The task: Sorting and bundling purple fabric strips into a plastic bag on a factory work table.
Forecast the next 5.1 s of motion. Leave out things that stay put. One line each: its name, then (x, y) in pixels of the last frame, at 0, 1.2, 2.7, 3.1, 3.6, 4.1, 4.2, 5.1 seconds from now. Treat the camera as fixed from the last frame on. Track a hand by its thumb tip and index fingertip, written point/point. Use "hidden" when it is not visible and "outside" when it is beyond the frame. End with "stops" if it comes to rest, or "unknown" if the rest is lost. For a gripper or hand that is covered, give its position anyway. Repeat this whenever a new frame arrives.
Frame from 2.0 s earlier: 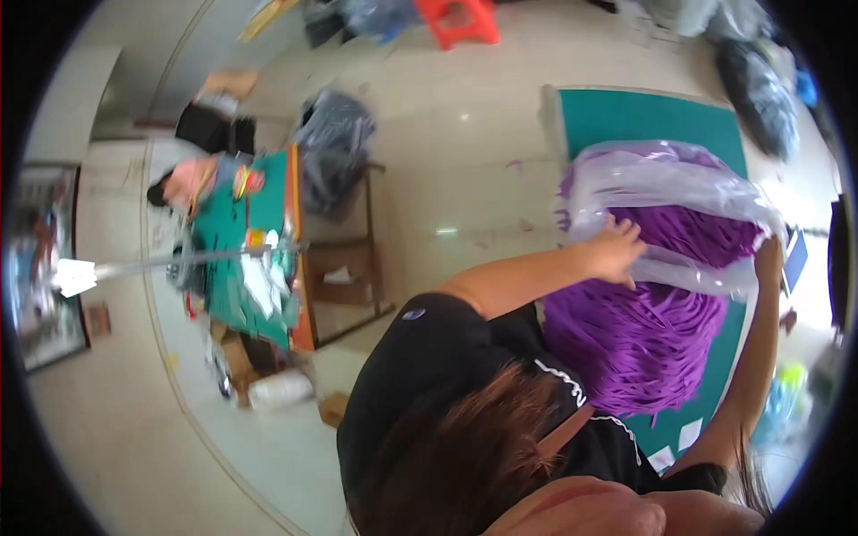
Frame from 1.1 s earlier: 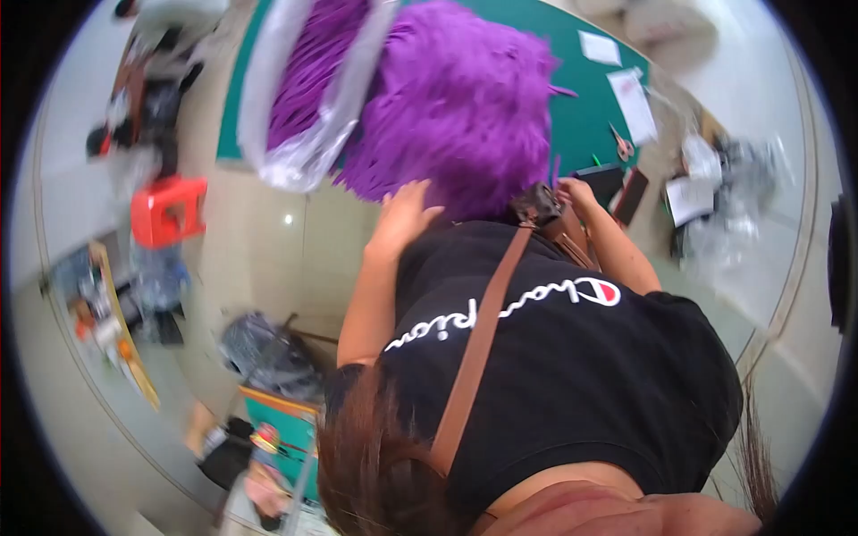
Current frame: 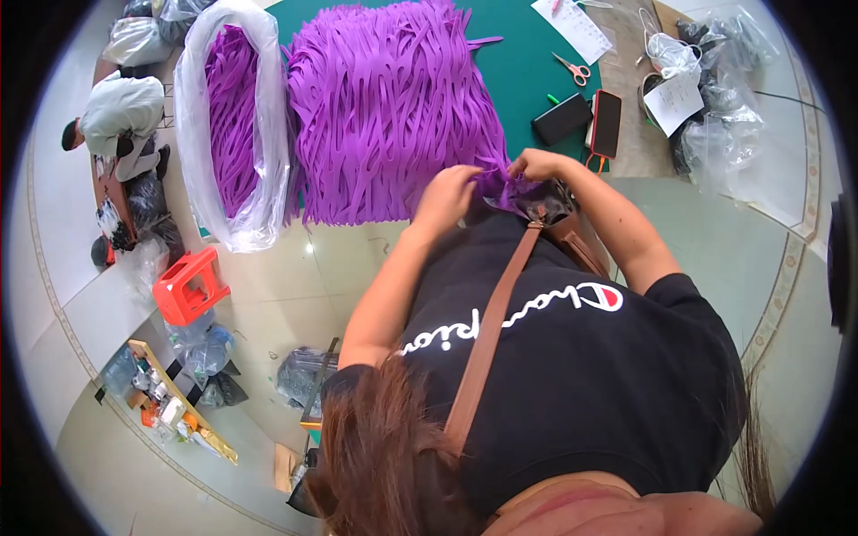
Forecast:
bundle of purple fabric strips: hidden (461, 126) (461, 111) (458, 111) (464, 105) (474, 104) (470, 105) (529, 181)
left hand: (474, 185)/(478, 168) (423, 83)/(421, 64) (416, 69)/(412, 51) (417, 69)/(412, 51) (423, 63)/(422, 45) (456, 74)/(467, 55) stops
right hand: (530, 173)/(510, 172) (428, 52)/(446, 61) (453, 54)/(458, 57) (439, 57)/(450, 61) (464, 51)/(458, 54) (488, 61)/(477, 63) (485, 62)/(475, 64) (589, 205)/(578, 200)

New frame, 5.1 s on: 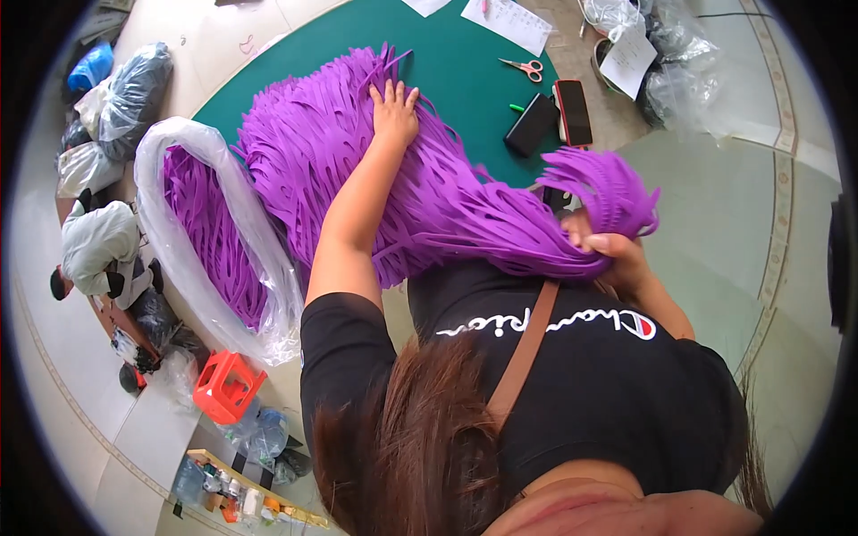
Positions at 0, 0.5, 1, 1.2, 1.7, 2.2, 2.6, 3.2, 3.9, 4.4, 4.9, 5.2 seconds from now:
clear plastic bag: (217, 239) (217, 239) (217, 239) (217, 239) (217, 239) (217, 239) (217, 239) (222, 259) (188, 247) (213, 246) (205, 249) (205, 249)
bundle of purple fabric strips: (536, 234) (675, 278) (721, 375) (535, 373) (208, 303) (212, 263) (211, 264) (207, 252) (207, 252) hidden hidden hidden
left hand: (411, 108)/(414, 87) (418, 97)/(424, 76) outside (317, 80)/(425, 43) (277, 346)/(296, 294) (236, 311)/(242, 294) (225, 331)/(224, 324) (248, 324)/(224, 315) (208, 178)/(192, 172) (154, 216)/(159, 201) (212, 186)/(203, 174) (234, 217)/(227, 200)
right hand: (598, 242)/(585, 236) (805, 325)/(811, 300) unknown

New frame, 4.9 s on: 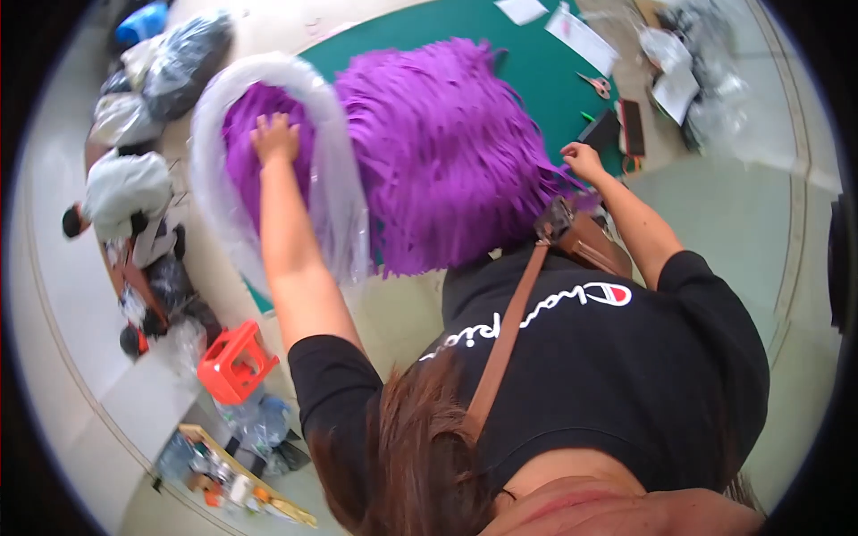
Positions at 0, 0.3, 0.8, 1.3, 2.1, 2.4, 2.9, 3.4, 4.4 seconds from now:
bundle of purple fabric strips: hidden hidden hidden (522, 160) (529, 162) (527, 161) (534, 159) (524, 162) (535, 148)
left hand: (303, 116)/(294, 103) (352, 133)/(351, 113) (499, 205)/(504, 187) (513, 204)/(523, 187) (509, 205)/(523, 186) (512, 203)/(523, 180) (509, 203)/(526, 182) (505, 206)/(522, 182) (525, 217)/(532, 196)
right hand: (569, 157)/(568, 151) (575, 166)/(573, 157) (542, 187)/(544, 187) (520, 203)/(533, 193) (533, 195)/(527, 197) (532, 199)/(527, 202) (528, 194)/(519, 202) (529, 197)/(530, 202) (545, 183)/(544, 186)

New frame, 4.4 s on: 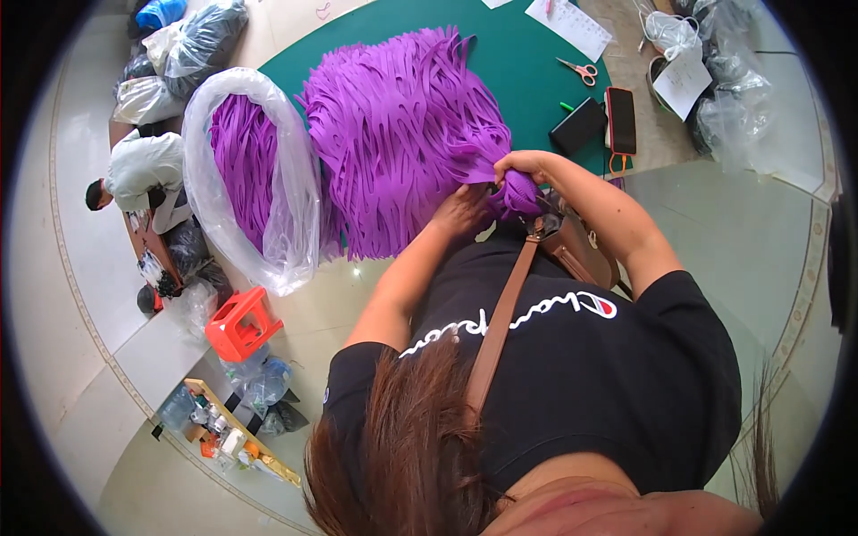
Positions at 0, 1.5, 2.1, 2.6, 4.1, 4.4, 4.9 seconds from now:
bundle of purple fabric strips: (485, 141) (372, 10) outside outside (222, 225) (175, 280) (164, 268)
left hand: (484, 212)/(492, 190) (490, 203)/(489, 183) (491, 201)/(487, 185) (496, 193)/(494, 185) (266, 227)/(338, 220) (281, 283)/(306, 252) (252, 248)/(262, 233)
right hand: (497, 178)/(497, 180) outside unknown

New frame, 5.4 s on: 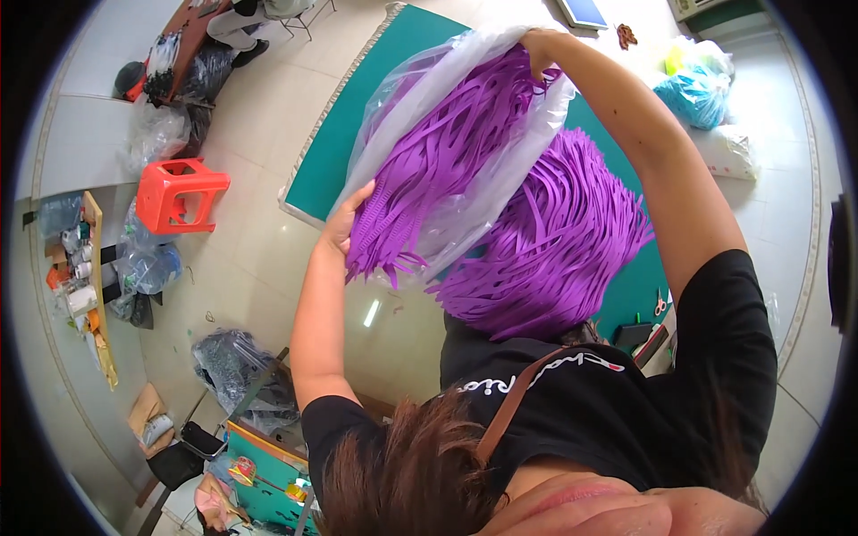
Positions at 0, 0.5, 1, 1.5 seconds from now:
clear plastic bag: (453, 158) (435, 162) (453, 144) (453, 144)
bundle of purple fabric strips: (436, 158) (512, 165) stops
left hand: (374, 183)/(398, 186) (352, 230)/(327, 215) (482, 187)/(483, 162) (482, 95)/(478, 56)
right hand: (542, 82)/(512, 52) (536, 72)/(536, 43) (562, 77)/(575, 62) (614, 308)/(625, 296)

